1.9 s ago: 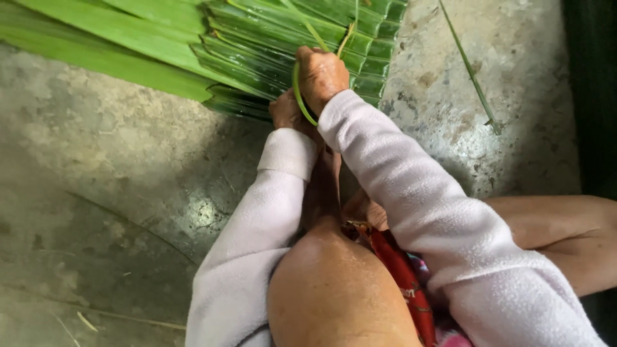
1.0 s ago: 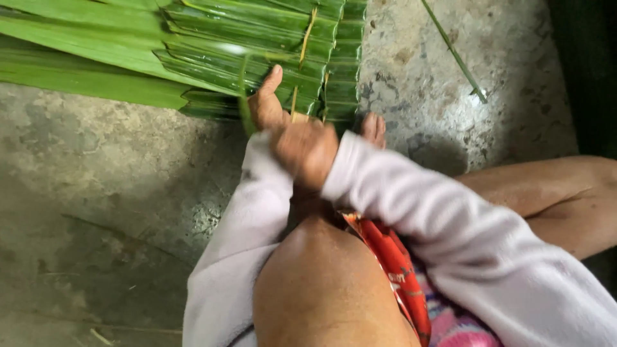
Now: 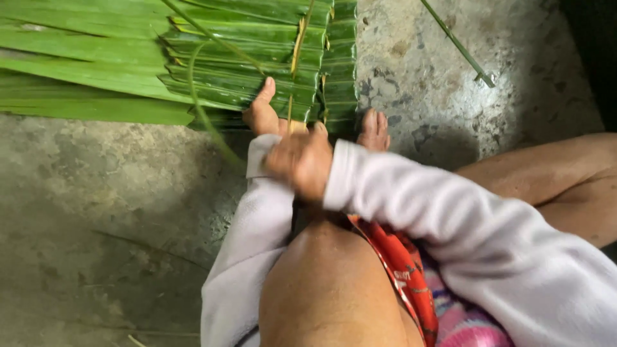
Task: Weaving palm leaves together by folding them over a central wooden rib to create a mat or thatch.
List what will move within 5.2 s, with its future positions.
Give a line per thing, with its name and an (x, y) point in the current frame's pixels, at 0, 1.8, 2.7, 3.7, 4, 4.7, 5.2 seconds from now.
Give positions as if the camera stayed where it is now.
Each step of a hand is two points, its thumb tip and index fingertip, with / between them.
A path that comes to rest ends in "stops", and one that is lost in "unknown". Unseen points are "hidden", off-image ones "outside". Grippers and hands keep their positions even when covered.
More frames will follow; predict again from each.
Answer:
thin green stitching strip: (214, 135) (282, 144) (261, 198) (272, 126) (207, 251) (258, 207) (220, 234)
left hand: (272, 82)/(260, 94) (281, 77)/(262, 94) (287, 78)/(278, 87) (281, 85)/(278, 92) (279, 79)/(268, 91) (273, 79)/(271, 90) (276, 78)/(267, 86)
right hand: (266, 190)/(270, 163) (268, 193)/(266, 171) (260, 208)/(256, 183) (273, 143)/(273, 137) (245, 207)/(243, 202) (260, 144)/(258, 139) (249, 209)/(245, 196)

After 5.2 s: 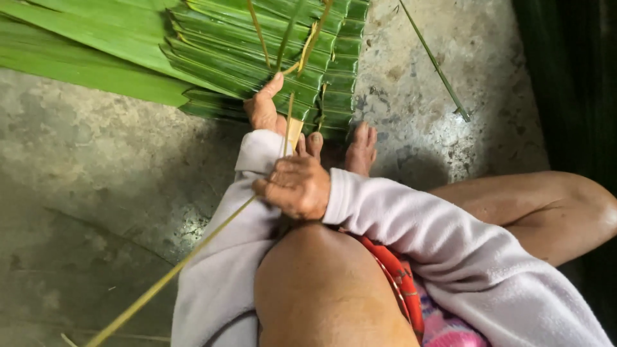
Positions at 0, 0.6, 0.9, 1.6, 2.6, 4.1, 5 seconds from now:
thin green stitching strip: (227, 224) (267, 171) (247, 182) (281, 149) (248, 169) (299, 203) (299, 155)
right hand: (262, 200)/(255, 188) (283, 129)/(283, 123) (277, 173)/(282, 169) (283, 141)/(279, 132) (283, 148)/(288, 144) (294, 207)/(286, 186) (308, 160)/(308, 174)

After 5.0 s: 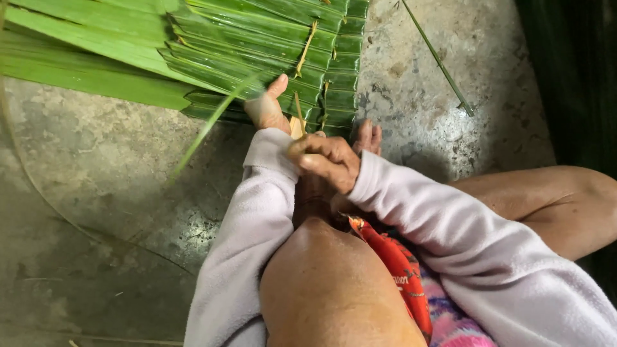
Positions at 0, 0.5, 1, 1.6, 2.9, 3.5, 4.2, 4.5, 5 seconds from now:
thin green stitching strip: (294, 149) (271, 229) (254, 103) (245, 120) (273, 189) stops
stitched palm thatch panel: (229, 50) (228, 45) (232, 41) (236, 45) outside outside (205, 71) stops
flat wooden rib: (297, 127) (295, 128) (301, 122) (300, 124) (288, 168) (295, 157) (289, 139) stops
long green palm leaf: hidden hidden hidden hidden hidden hidden hidden (524, 19) (491, 38)
left hand: (285, 79)/(268, 84) (283, 77)/(264, 85) (283, 59)/(261, 74) (277, 65)/(266, 78) (269, 209)/(277, 203) (298, 193)/(289, 186) (302, 176)/(303, 168) (324, 167)/(325, 162) (327, 161)/(326, 157)
right hand: (302, 154)/(304, 169) (292, 197)/(291, 186) (286, 160)/(297, 185) (283, 166)/(298, 190) (318, 118)/(331, 82) (301, 89)/(321, 60) (492, 68)/(510, 37) (518, 84)/(549, 43) (504, 93)/(515, 70)

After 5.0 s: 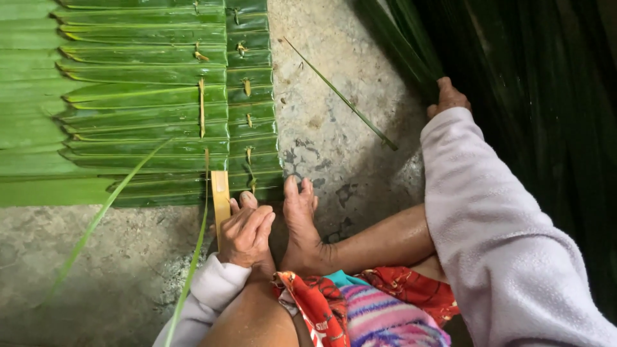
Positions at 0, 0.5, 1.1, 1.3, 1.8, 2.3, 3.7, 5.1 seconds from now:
long green palm leaf: (410, 63) (352, 74) (347, 108) (374, 133) (291, 192) (261, 198) (263, 184) (254, 183)
left hand: (269, 213)/(268, 209) (263, 195)/(263, 192) (274, 208)/(271, 199) (289, 223)/(289, 216) (258, 209)/(257, 202) (235, 199)/(224, 189) (238, 190)/(229, 186) (221, 180)/(208, 183)
right hand: (435, 108)/(439, 85) (382, 123)/(387, 94) (396, 135)/(382, 101) (412, 149)/(392, 117) (321, 210)/(299, 178) (295, 206)/(283, 175) (293, 185)/(298, 174) (287, 177)/(288, 168)

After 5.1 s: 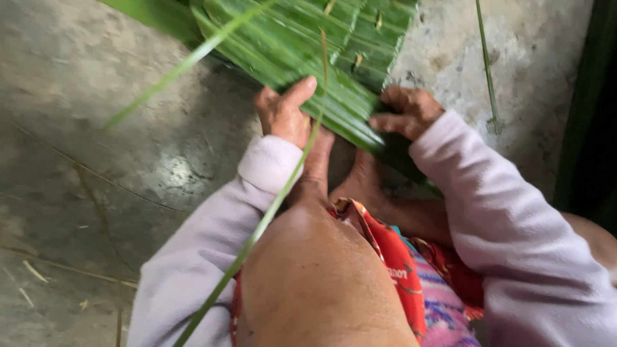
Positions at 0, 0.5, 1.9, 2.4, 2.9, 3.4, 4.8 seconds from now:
long green palm leaf: (337, 104) (331, 117) (318, 89) (319, 87) (322, 84) (328, 94) (328, 81)
left hand: (313, 81)/(292, 77) (278, 103)/(261, 100) (279, 57)/(265, 69) (281, 61)/(279, 67) (288, 69)/(293, 89) (297, 72)/(290, 66) (304, 58)/(291, 57)
right hand: (371, 118)/(375, 109) (375, 140)/(378, 119) (354, 115)/(348, 75) (356, 110)/(350, 71) (356, 107)/(348, 68) (360, 108)/(351, 71) (310, 98)/(345, 100)

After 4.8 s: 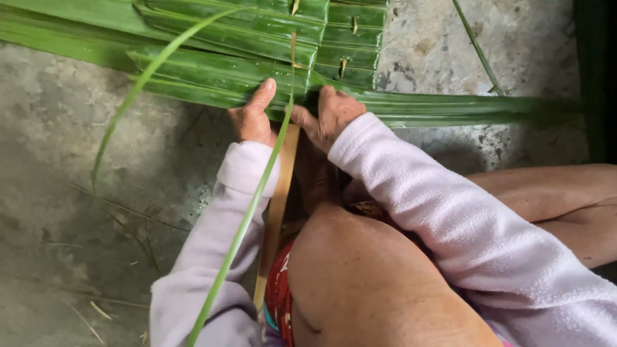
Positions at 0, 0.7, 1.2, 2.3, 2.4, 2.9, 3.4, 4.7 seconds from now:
long green palm leaf: (304, 92) (288, 86) (261, 86) (249, 101) (243, 100) (235, 106) (234, 113) (236, 95)
left hand: (274, 77)/(263, 78) (273, 87)/(269, 92) (276, 85)/(285, 100) (222, 84)/(223, 86) (202, 74)/(202, 82) (210, 83)/(200, 101) (201, 102)/(208, 114) (208, 67)/(212, 85)
right hand: (290, 113)/(326, 104) (275, 92)/(291, 91) (283, 91)/(299, 88) (290, 101)/(299, 95) (287, 103)/(298, 94) (292, 105)/(304, 97) (292, 97)/(302, 94) (298, 81)/(312, 71)

